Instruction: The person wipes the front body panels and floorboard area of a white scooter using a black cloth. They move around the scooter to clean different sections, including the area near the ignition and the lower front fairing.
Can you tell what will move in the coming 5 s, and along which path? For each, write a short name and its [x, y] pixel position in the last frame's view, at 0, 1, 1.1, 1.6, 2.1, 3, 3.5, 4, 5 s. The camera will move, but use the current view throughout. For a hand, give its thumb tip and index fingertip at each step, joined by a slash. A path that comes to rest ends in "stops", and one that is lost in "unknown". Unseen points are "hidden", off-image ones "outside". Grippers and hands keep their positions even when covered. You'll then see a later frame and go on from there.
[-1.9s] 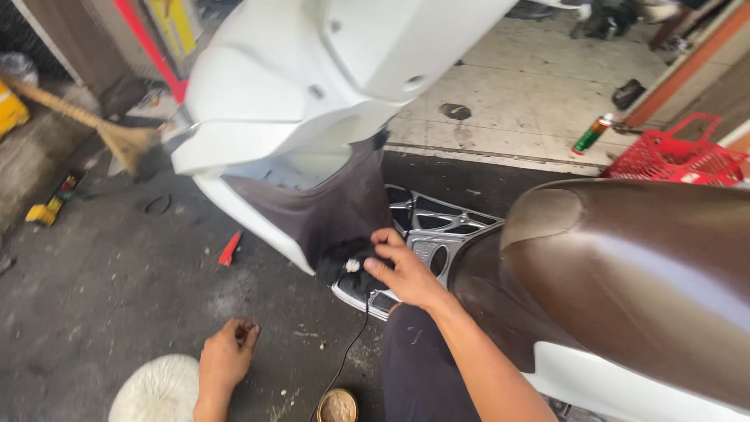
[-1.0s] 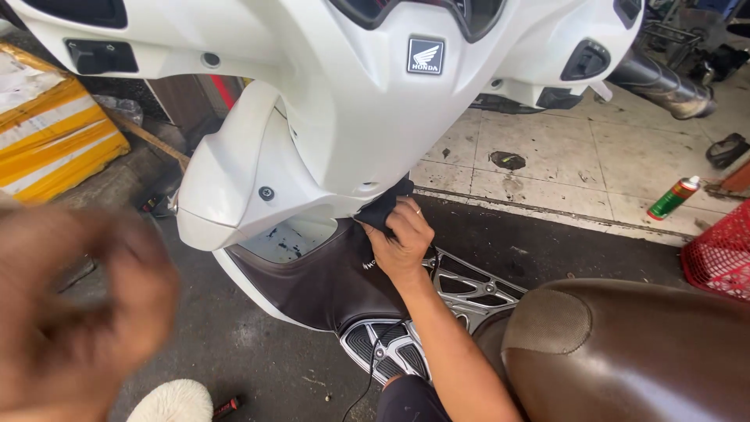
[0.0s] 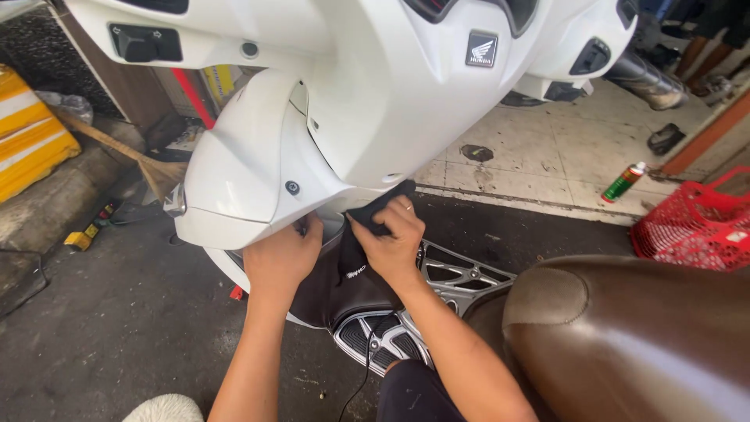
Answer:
black cloth: [366, 223] [348, 231] [355, 219] [356, 219] [347, 221] [354, 224] [361, 217] [352, 221] [362, 299]
left hand: [312, 211]/[298, 230] [293, 213]/[287, 233] [291, 213]/[285, 234] [290, 214]/[284, 238] [292, 212]/[285, 234] [298, 214]/[282, 223] [297, 216]/[290, 236] [298, 213]/[288, 235] [363, 172]/[354, 198]
right hand: [350, 213]/[375, 227] [339, 206]/[361, 219] [362, 199]/[380, 213] [358, 199]/[377, 210] [342, 205]/[351, 216] [358, 192]/[367, 207] [354, 199]/[374, 214] [355, 192]/[376, 219] [367, 279]/[385, 300]

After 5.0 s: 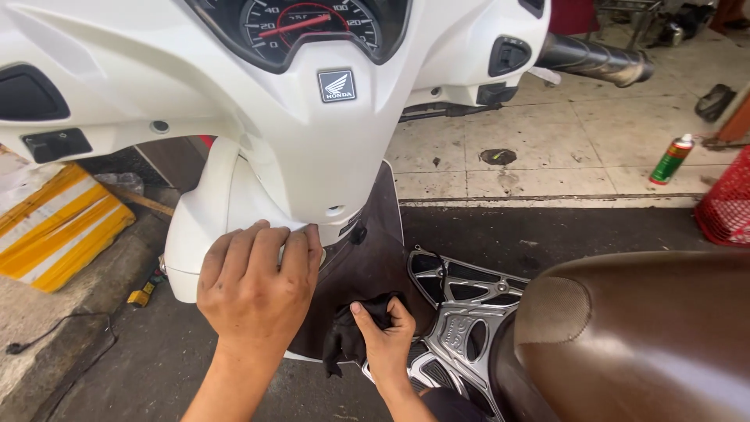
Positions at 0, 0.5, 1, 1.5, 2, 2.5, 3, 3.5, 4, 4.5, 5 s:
black cloth: [352, 328] [357, 333] [357, 335] [356, 335] [350, 341] [352, 340] [356, 338] [381, 289] [353, 252] [342, 249] [404, 279]
left hand: [297, 220]/[290, 244] [306, 215]/[303, 229] [315, 220]/[312, 234] [306, 234]/[328, 212] [307, 228]/[324, 211] [299, 233]/[313, 219] [312, 212]/[302, 234] [271, 231]/[283, 219] [248, 245]/[258, 226] [249, 244]/[256, 223] [247, 258]/[256, 244]
right hand: [356, 308]/[374, 326] [352, 315]/[368, 327] [350, 318]/[369, 330] [349, 318]/[368, 332] [341, 326]/[359, 337] [345, 325]/[364, 335] [348, 322]/[368, 335] [358, 305]/[362, 300] [331, 248]/[348, 250] [313, 276]/[346, 271] [403, 285]/[394, 283]

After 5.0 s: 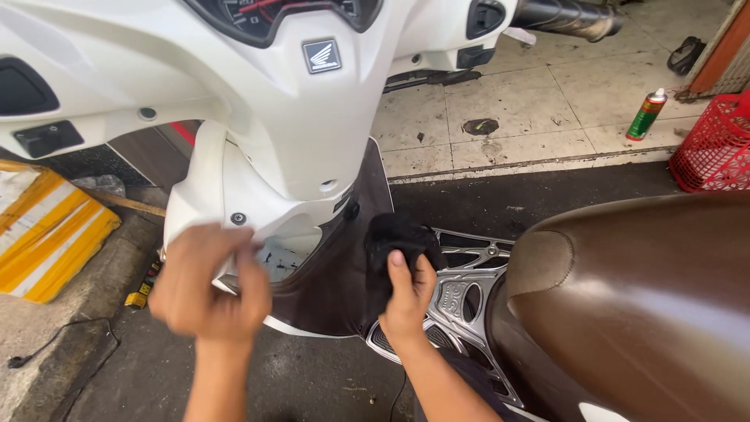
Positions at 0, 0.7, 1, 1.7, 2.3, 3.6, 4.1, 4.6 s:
black cloth: [396, 252] [373, 321] [300, 313] [323, 237] [334, 221] [330, 239] [322, 237] [332, 208]
left hand: [241, 243]/[248, 230] [320, 308]/[338, 297] [283, 336]/[281, 308] [303, 286]/[313, 267] [317, 260]/[320, 253] [298, 278]/[300, 254] [300, 278]/[307, 250] [314, 256]/[330, 223]
right hand: [396, 258]/[388, 257] [407, 264]/[385, 268] [409, 254]/[398, 266] [386, 255]/[376, 268] [372, 262]/[365, 273] [376, 263]/[369, 273] [370, 267]/[363, 276] [356, 284]/[354, 289]

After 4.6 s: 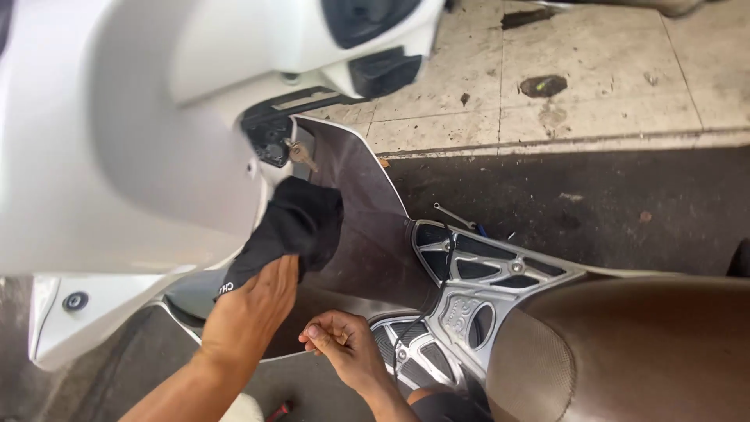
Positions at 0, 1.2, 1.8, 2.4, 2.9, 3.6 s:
black cloth: [293, 229] [316, 340] [276, 390] [258, 374] [276, 283] [299, 378]
left hand: [267, 289]/[288, 249] [271, 329]/[295, 341] [233, 364]/[257, 352] [190, 377]/[219, 356] [292, 307]/[296, 274] [262, 358]/[271, 334]
right hand: [308, 334]/[306, 338] [392, 325]/[322, 301] [319, 347]/[297, 362] [328, 319]/[322, 315] [334, 317]/[320, 311] [334, 362]/[327, 359]

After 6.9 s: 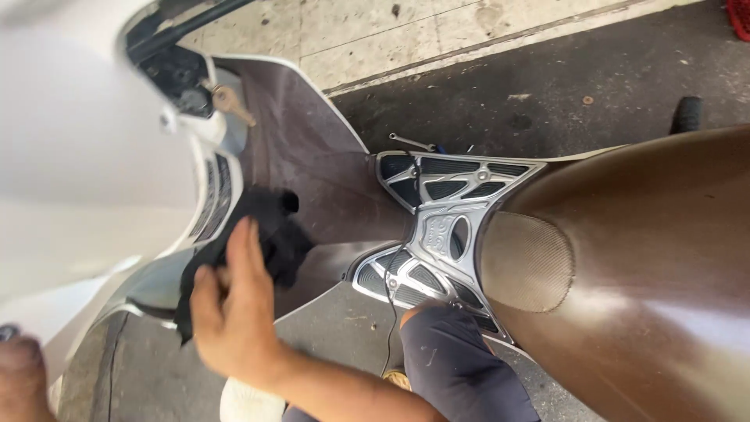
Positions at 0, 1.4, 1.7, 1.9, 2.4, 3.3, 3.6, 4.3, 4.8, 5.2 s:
black cloth: [258, 249] [207, 288] [195, 289] [191, 274] [177, 283] [129, 320] [152, 320] [286, 269] [234, 259] [250, 210]
left hand: [20, 341]/[44, 343] outside outside outside outside unknown
right hand: [198, 283]/[227, 233] [216, 273]/[207, 275] [198, 277]/[202, 293] [201, 270]/[203, 285] [182, 271]/[180, 288] [135, 324]/[135, 334] [166, 302]/[137, 314] [319, 237]/[321, 204] [236, 247]/[235, 241] [243, 192]/[240, 182]

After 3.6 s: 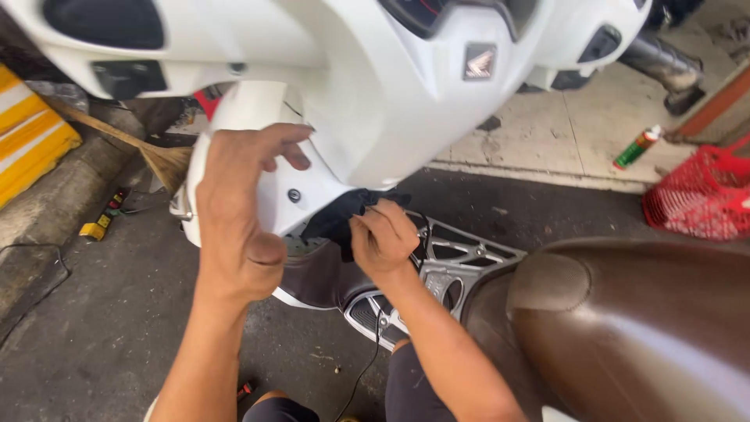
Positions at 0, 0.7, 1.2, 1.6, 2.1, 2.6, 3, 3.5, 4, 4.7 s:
black cloth: [342, 218] [408, 226] [417, 195] [419, 176] [422, 180] [405, 187] [410, 196] [403, 194] [379, 189] [373, 204]
left hand: [259, 246]/[309, 132] [281, 243]/[301, 146] [288, 250]/[294, 160] [295, 242]/[295, 166] [302, 253]/[284, 173] [307, 226]/[296, 167] [345, 230]/[323, 172] [330, 223]/[322, 167] [322, 197]/[306, 156] [336, 213]/[300, 168]
right hand: [347, 212]/[347, 207] [448, 206]/[440, 193] [421, 188]/[423, 184] [417, 164]/[426, 157] [417, 172]/[424, 164] [402, 189]/[420, 175] [394, 192]/[402, 190] [395, 192]/[407, 180] [376, 184]/[384, 173] [374, 197]/[380, 187]

